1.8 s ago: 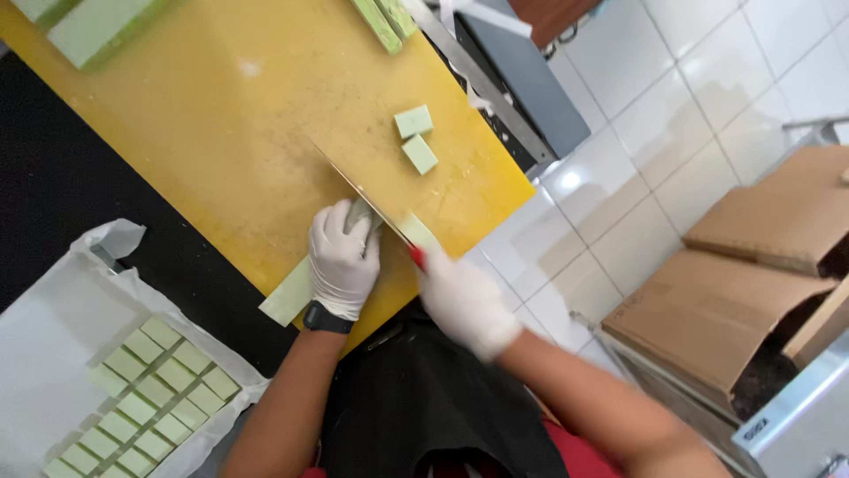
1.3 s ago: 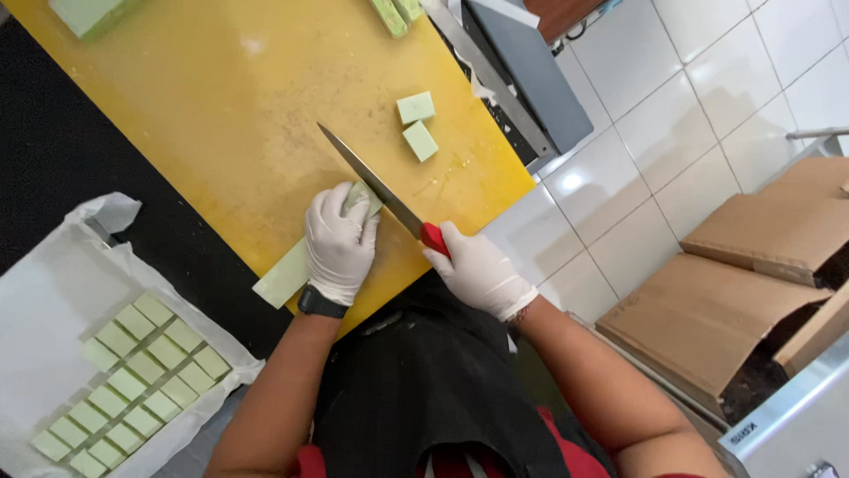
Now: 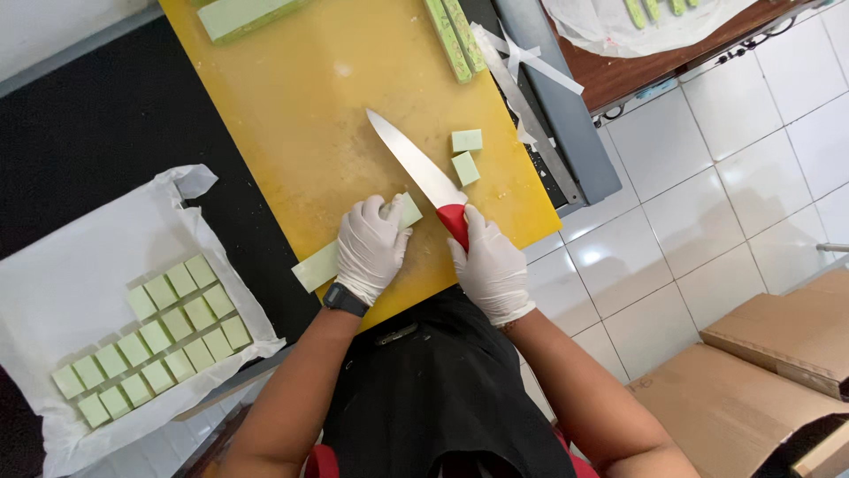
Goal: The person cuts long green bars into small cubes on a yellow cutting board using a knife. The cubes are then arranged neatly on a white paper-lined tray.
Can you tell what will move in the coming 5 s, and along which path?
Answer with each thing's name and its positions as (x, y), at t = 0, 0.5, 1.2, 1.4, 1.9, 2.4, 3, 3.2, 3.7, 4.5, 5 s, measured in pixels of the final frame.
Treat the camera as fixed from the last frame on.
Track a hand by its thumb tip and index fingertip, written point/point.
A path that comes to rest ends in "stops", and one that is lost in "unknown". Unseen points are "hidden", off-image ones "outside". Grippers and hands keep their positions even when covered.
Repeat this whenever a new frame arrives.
red-handled knife: (427, 179) (419, 176) (425, 184) (421, 184) (405, 192) (394, 203) (376, 191) (446, 257) (452, 263) (374, 194) (407, 207)
left hand: (408, 231)/(399, 197) (404, 239)/(389, 198) (399, 246)/(380, 222) (401, 247)/(381, 225) (403, 241)/(391, 227) (401, 237)/(390, 230) (403, 233)/(391, 229) (395, 238)/(387, 221) (395, 230)/(387, 228) (400, 229)/(392, 226) (390, 212)/(387, 210)
right hand: (450, 242)/(468, 210) (447, 244)/(459, 215) (450, 246)/(460, 225) (438, 247)/(457, 219) (440, 246)/(453, 232) (424, 251)/(447, 242) (416, 249)/(438, 246) (465, 297)/(493, 298) (476, 308)/(492, 305) (411, 241)/(429, 238) (437, 255)/(461, 250)

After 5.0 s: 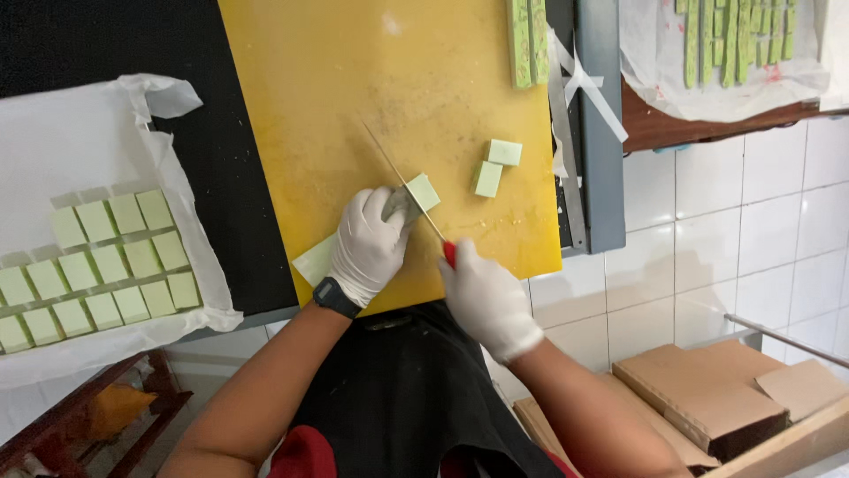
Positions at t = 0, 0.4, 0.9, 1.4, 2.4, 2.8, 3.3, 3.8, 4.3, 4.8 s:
red-handled knife: (419, 207) (405, 178) (385, 153) (388, 154) (376, 174) (375, 178) (379, 181) (400, 210) (382, 190) (346, 137)
pale green bar: (366, 228) (351, 200) (348, 196) (338, 208) (343, 209) (342, 209) (344, 210) (343, 214) (340, 211) (328, 209)
left hand: (404, 211)/(401, 208) (390, 177)/(382, 177) (394, 175)/(385, 161) (390, 181)/(385, 170) (378, 201)/(367, 192) (376, 199)/(367, 199) (373, 195)/(369, 197) (376, 196)/(369, 189) (372, 196)/(367, 189) (375, 199)/(369, 196)
right hand: (437, 269)/(463, 271) (432, 233)/(451, 240) (406, 208)/(432, 210) (410, 210)/(432, 213) (405, 234)/(432, 233) (411, 240)/(434, 241) (409, 237)/(430, 240) (424, 249)/(446, 255) (413, 241)/(435, 245) (382, 198)/(404, 202)

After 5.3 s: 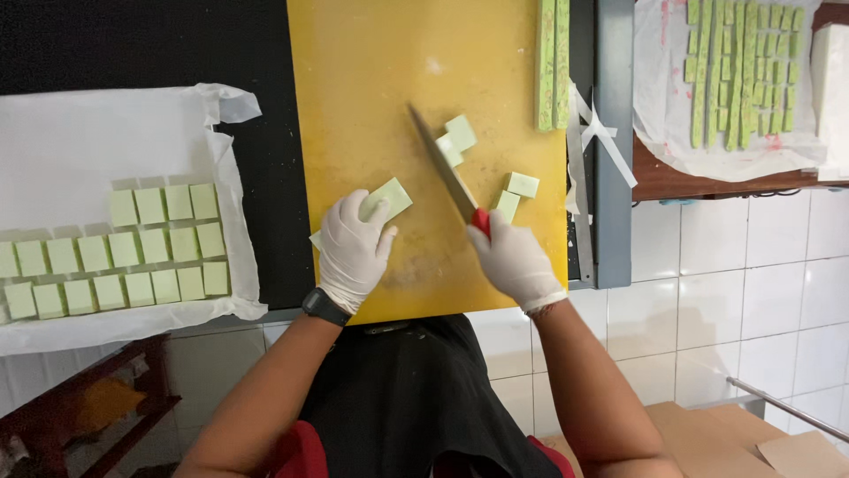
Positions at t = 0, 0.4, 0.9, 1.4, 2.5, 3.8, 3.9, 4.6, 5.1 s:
red-handled knife: (452, 181) (419, 174) (407, 187) (392, 168) (409, 199) (402, 178) (409, 193) (453, 194) (406, 197)
pale green bar: (362, 218) (382, 213) (383, 210) (382, 210) (383, 208) (386, 213) (387, 212) (381, 218) (391, 217)
small green cube: (460, 131) (475, 123) stops
small green cube: hidden hidden hidden hidden hidden hidden (424, 196) (472, 177) (484, 177)
left hand: (395, 226)/(382, 206) (406, 214)/(400, 203) (407, 214)/(401, 204) (405, 206)/(403, 203) (404, 210)/(401, 204) (414, 212)/(410, 207) (410, 214)/(405, 209) (403, 230)/(389, 216) (405, 227)/(397, 219)
right hand: (463, 233)/(486, 241) (434, 231)/(459, 236) (422, 242)/(448, 248) (412, 224)/(433, 232) (427, 254)/(449, 262) (424, 243)/(436, 250) (424, 250)/(440, 261) (452, 249)/(474, 260) (417, 257)/(443, 262)

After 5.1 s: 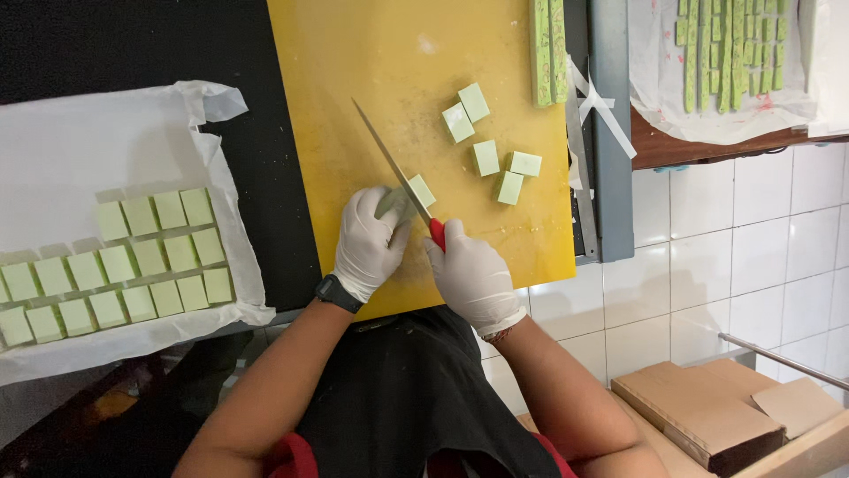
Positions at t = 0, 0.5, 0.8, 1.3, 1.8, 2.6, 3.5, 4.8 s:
red-handled knife: (407, 185) (406, 190) (392, 166) (409, 200) (404, 193) (447, 254) (409, 187) (458, 236)
small green cube: hidden hidden hidden hidden hidden (421, 188) (421, 188) (430, 171)
left hand: (409, 215)/(400, 208) (407, 217)/(402, 208) (406, 213)/(403, 205) (404, 212)/(400, 209) (408, 212)/(404, 203) (403, 214)/(401, 203) (409, 213)/(397, 205) (397, 213)/(382, 198)
right hand: (424, 245)/(451, 248) (425, 248)/(449, 252) (411, 229)/(435, 233) (442, 257)/(452, 263) (437, 253)/(443, 262) (464, 294)/(484, 302) (431, 243)/(454, 246) (461, 285)/(488, 288)

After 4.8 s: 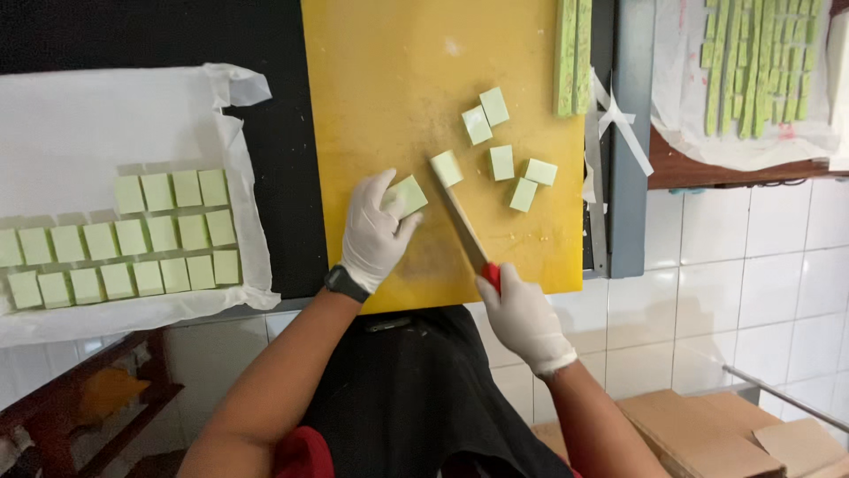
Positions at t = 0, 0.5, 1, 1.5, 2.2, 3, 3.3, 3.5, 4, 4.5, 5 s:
red-handled knife: (470, 236) (406, 187) (406, 193) (393, 174) (437, 249) (419, 223) (402, 182) (417, 211) (400, 195) (387, 200) (425, 265)
pale green bar: (399, 200) (402, 202) (402, 201) (401, 201) (401, 199) (400, 199) (403, 186) (391, 201) (385, 210) stops
small green cube: (447, 169) (461, 156) stops
small green cube: hidden hidden hidden hidden hidden hidden hidden (414, 182) (433, 172) stops
left hand: (410, 208)/(398, 191) (405, 214)/(396, 212) (403, 214)/(398, 205) (403, 216)/(397, 211) (400, 217)/(394, 215) (404, 211)/(396, 207) (404, 208)/(397, 195) (405, 219)/(400, 200) (389, 220)/(381, 215) (387, 221)/(382, 217) (383, 215)/(377, 219)
right hand: (469, 286)/(495, 291) (425, 241)/(449, 247) (420, 248)/(444, 255) (407, 231)/(431, 238) (451, 292)/(466, 303) (431, 266)/(452, 271) (422, 240)/(436, 246) (435, 264)/(450, 266) (414, 253)/(443, 259) (402, 254)/(428, 262) (438, 307)/(458, 317)

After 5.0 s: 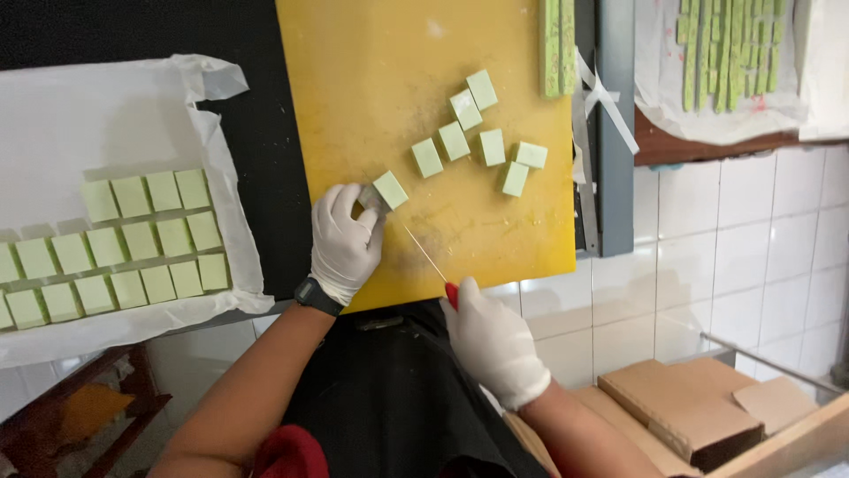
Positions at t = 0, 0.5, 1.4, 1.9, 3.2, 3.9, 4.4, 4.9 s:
red-handled knife: (424, 254) (423, 262) (423, 264) (420, 250) (477, 227) (505, 232) stops
pale green bar: (381, 195) (381, 198) (382, 194) (373, 198) (371, 209) (283, 239) (1, 168) (17, 194)
small green cube: hidden hidden hidden (397, 188) (397, 188) (397, 188) (364, 185) outside
left hand: (379, 204)/(373, 209) (379, 203)/(365, 200) (374, 200)/(369, 206) (372, 207)/(374, 200) (368, 222)/(366, 213) (298, 257)/(279, 212) (11, 175)/outside (10, 190)/(2, 174)
right hand: (439, 295)/(460, 304) (433, 297)/(455, 306) (430, 309)/(454, 315) (433, 299)/(458, 306) (519, 260)/(534, 235) (398, 211)/(420, 199) (358, 188)/(378, 186) (17, 179)/(0, 128)

